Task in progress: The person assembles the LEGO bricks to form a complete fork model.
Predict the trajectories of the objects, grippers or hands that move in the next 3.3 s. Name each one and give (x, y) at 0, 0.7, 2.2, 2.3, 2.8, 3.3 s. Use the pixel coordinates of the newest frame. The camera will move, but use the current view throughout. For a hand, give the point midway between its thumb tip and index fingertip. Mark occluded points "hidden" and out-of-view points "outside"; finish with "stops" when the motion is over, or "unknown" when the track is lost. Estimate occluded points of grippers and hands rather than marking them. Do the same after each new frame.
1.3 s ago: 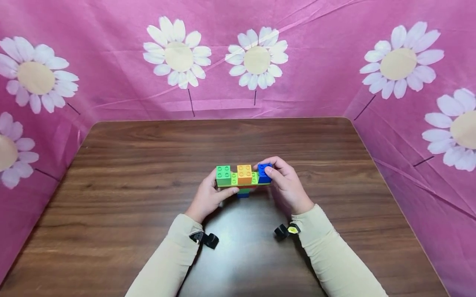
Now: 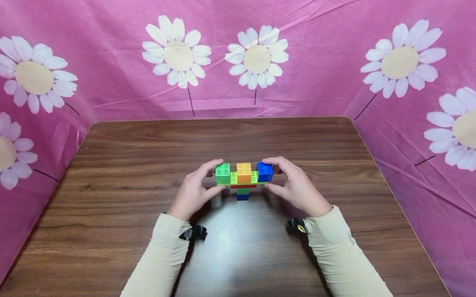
multicolored LEGO fork model: (243, 181) (243, 181) (243, 188) (243, 188) (243, 191) hidden
left hand: (227, 175) (224, 171) (225, 179) (225, 180) (225, 184) unknown

